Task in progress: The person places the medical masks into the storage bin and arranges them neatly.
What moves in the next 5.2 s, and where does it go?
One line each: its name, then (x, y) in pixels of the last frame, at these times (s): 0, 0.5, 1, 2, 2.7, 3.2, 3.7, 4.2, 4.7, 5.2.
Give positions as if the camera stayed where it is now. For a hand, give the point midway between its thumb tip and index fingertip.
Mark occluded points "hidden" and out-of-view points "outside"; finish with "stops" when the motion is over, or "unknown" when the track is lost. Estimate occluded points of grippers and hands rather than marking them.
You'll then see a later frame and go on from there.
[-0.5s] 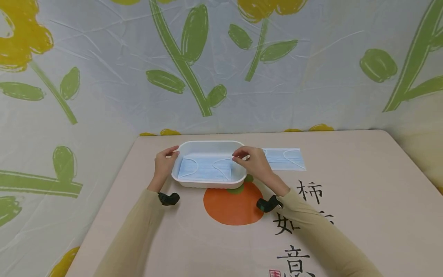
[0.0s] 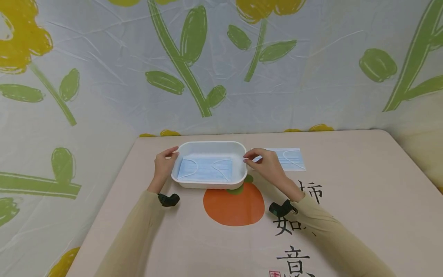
right hand: (252, 160) (263, 157) (277, 159) (301, 159) (305, 154) stops

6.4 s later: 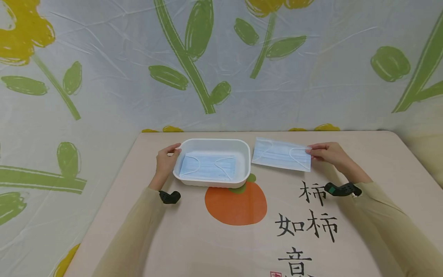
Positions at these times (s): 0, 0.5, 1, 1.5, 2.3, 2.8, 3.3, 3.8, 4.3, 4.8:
light blue medical mask: (282, 155) (288, 151) (287, 149) (273, 148) (253, 154) (243, 159) (235, 160) (223, 161) (215, 163) hidden
right hand: (315, 150) (323, 146) (322, 143) (308, 141) (287, 147) (277, 152) (268, 152) (256, 151) (246, 152) unknown

